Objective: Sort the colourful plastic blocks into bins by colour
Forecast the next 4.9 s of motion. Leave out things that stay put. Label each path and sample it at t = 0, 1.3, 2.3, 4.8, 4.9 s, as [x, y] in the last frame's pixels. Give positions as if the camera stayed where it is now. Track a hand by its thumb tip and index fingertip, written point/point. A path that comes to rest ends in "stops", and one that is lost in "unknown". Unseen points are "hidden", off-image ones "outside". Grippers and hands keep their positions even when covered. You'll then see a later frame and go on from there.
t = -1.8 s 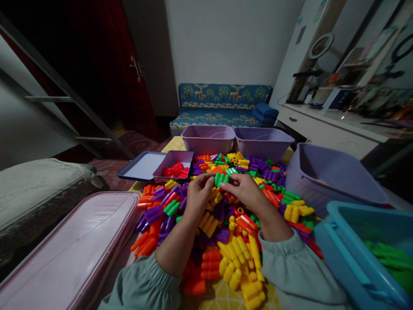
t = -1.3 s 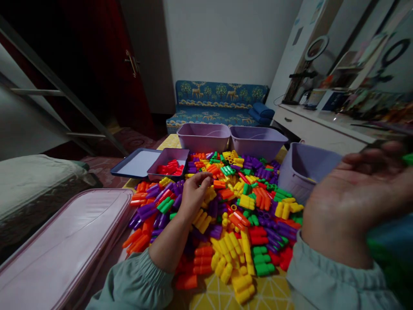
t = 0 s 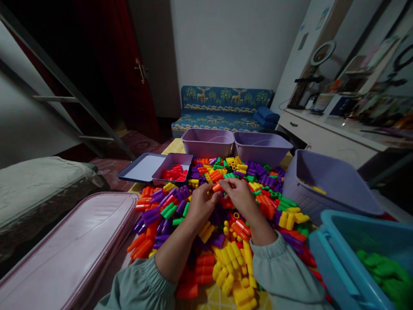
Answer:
orange plastic block: [217, 187] [215, 181] [212, 164] hidden hidden
left hand: [219, 192]/[221, 189] [214, 181]/[218, 185] [215, 166]/[212, 171] unknown
right hand: [219, 180]/[218, 187] [219, 179]/[215, 183] [228, 176]/[227, 176] [235, 176]/[232, 176] [245, 174]/[243, 172]

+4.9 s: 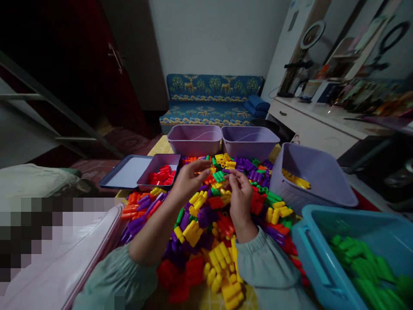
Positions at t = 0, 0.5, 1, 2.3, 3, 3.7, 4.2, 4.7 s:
green plastic block: [219, 177] [214, 183] [208, 190] hidden hidden hidden hidden hidden
red plastic block: hidden hidden hidden hidden [210, 192] [209, 182] [206, 182] [212, 178]
left hand: [209, 167]/[212, 162] [222, 179]/[228, 175] [209, 177]/[212, 182] [214, 190]/[215, 187] [211, 186]/[214, 182] [212, 186]/[210, 176] [212, 181]/[213, 182] [206, 176]/[210, 175]
right hand: [231, 175]/[229, 172] [243, 175]/[242, 172] [209, 186]/[209, 186] unknown

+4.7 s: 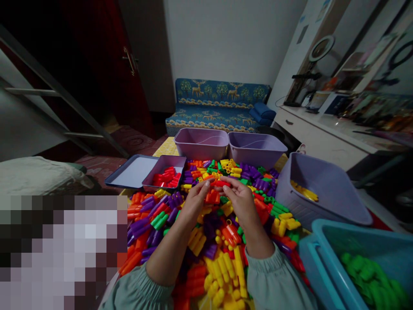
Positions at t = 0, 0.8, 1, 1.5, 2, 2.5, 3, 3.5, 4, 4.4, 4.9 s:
red plastic block: [219, 183] [168, 173] hidden hidden hidden hidden hidden hidden hidden hidden hidden
orange plastic block: hidden hidden hidden [214, 201] [212, 185] [212, 182] [212, 182] hidden hidden hidden hidden
green plastic block: hidden hidden hidden hidden hidden [217, 198] [320, 180] hidden hidden hidden hidden
yellow plastic block: hidden hidden hidden hidden hidden hidden [244, 217] [244, 217] [243, 216] [234, 205] [224, 188]
yellow plastic block: hidden hidden hidden hidden hidden hidden [206, 206] [206, 206] [206, 206] [208, 204] [212, 187]
left hand: [212, 181]/[216, 180] [169, 175]/[166, 171] [172, 175]/[171, 171] [196, 203]/[199, 197] [203, 193]/[208, 184] [208, 192]/[208, 185] [205, 188]/[206, 181] [209, 187]/[208, 180] [205, 199]/[202, 188] [204, 212]/[208, 198] [214, 191]/[213, 186]
right hand: [222, 184]/[220, 178] [233, 177]/[233, 177] [235, 178]/[234, 178] [222, 204]/[220, 195] [219, 192]/[214, 186] [217, 190]/[221, 181] [310, 176]/[311, 174] unknown

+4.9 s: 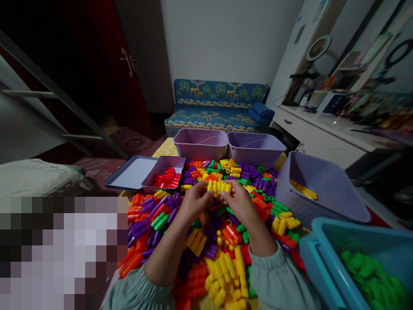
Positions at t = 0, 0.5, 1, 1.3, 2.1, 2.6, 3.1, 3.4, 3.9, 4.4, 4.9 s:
yellow plastic block: [224, 188] [281, 170] hidden hidden hidden hidden hidden hidden hidden hidden hidden
yellow plastic block: hidden hidden [228, 198] [229, 196] [220, 191] [215, 192] [287, 172] [309, 174] hidden hidden hidden
yellow plastic block: hidden hidden hidden hidden [210, 197] [204, 212] [201, 217] [201, 217] hidden hidden hidden
left hand: [214, 191]/[213, 186] [211, 191]/[208, 178] [204, 211]/[204, 207] [197, 237]/[203, 226] [210, 188]/[209, 188] [204, 176]/[212, 183] [211, 185]/[208, 184] [212, 195]/[210, 192] [190, 227]/[198, 219] [195, 195]/[200, 191] [221, 207]/[226, 191]
right hand: [222, 193]/[220, 183] [273, 172]/[278, 169] [265, 173]/[264, 170] [225, 196]/[226, 183] [219, 189]/[222, 185] [217, 187]/[219, 183] [282, 173]/[287, 173] [303, 177]/[306, 175] [279, 173]/[282, 171] [248, 197]/[245, 183] [253, 210]/[246, 192]

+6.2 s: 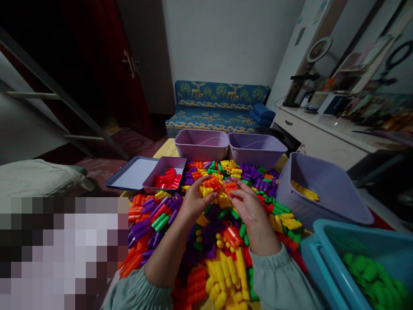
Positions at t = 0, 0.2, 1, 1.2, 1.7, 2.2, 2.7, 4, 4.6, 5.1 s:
orange plastic block: [212, 183] [212, 183] [211, 185] [211, 182] [213, 183] [211, 183] [211, 185] [214, 186] [204, 179] [205, 135]
orange plastic block: [230, 186] [226, 185] [224, 184] [226, 182] [224, 185] [222, 184] [225, 179] hidden [213, 184] [213, 184]
left hand: [218, 192]/[212, 178] [217, 190]/[213, 179] [217, 192]/[214, 180] [217, 185]/[213, 185] [215, 184]/[210, 186] [214, 184]/[208, 182] [207, 177]/[210, 182] [219, 188]/[213, 179] [210, 181]/[207, 178] [207, 125]/[205, 122]
right hand: [230, 190]/[232, 178] [225, 192]/[228, 177] [220, 189]/[223, 176] [221, 186]/[224, 177] [217, 188]/[219, 181] [219, 188]/[220, 178] [221, 183]/[226, 173] [216, 193]/[214, 182] [216, 188]/[221, 177] [228, 182]/[231, 176]

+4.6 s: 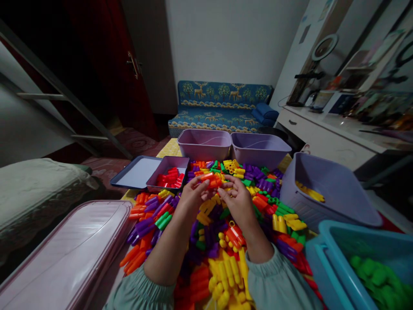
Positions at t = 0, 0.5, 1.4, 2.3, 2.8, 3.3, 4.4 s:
orange plastic block: [206, 178] [208, 134] hidden hidden hidden hidden hidden
orange plastic block: [216, 183] [216, 183] [213, 183] [208, 183] [204, 163] hidden hidden
left hand: [213, 180]/[210, 177] [210, 124]/[208, 122] [221, 184]/[222, 182] [214, 183]/[212, 178] [206, 165]/[202, 155] [213, 137]/[212, 130] [228, 181]/[233, 177]
right hand: [219, 188]/[224, 177] [231, 181]/[234, 176] [231, 184]/[233, 179] [220, 191]/[220, 184] [220, 195]/[219, 188] [220, 194]/[218, 189] [220, 198]/[217, 195]

